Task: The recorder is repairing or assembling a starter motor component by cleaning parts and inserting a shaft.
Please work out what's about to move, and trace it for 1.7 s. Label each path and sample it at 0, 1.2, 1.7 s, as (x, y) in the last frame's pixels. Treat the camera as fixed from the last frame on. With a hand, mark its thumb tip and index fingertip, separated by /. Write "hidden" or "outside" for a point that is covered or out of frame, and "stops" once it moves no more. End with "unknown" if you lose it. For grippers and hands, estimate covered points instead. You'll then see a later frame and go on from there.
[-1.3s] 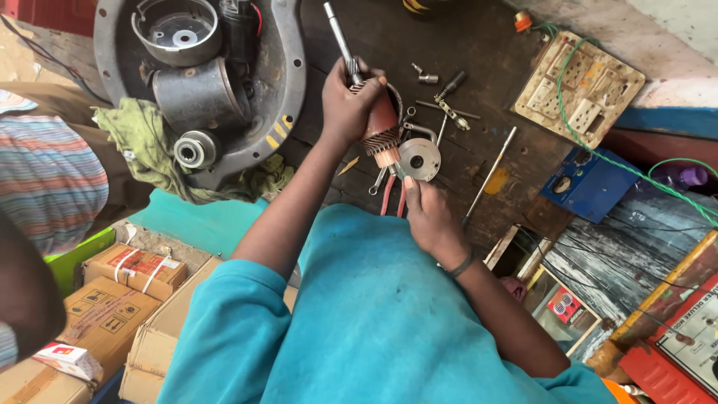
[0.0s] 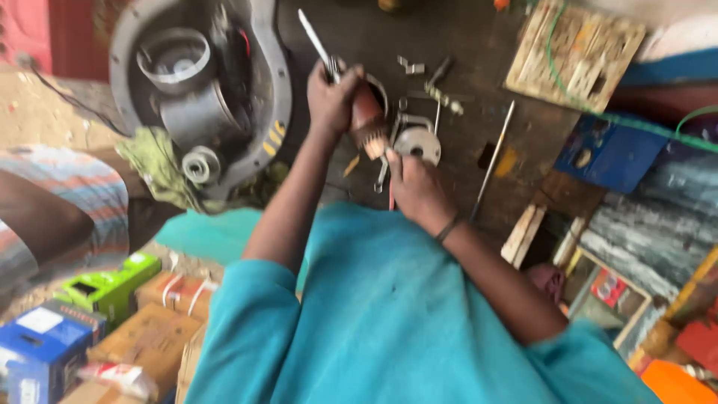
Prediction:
green-handled utility knife: (392, 156) (585, 305) (539, 282)
right hand: (391, 153)/(399, 172) (540, 350)/(536, 332) (503, 292)/(518, 260)

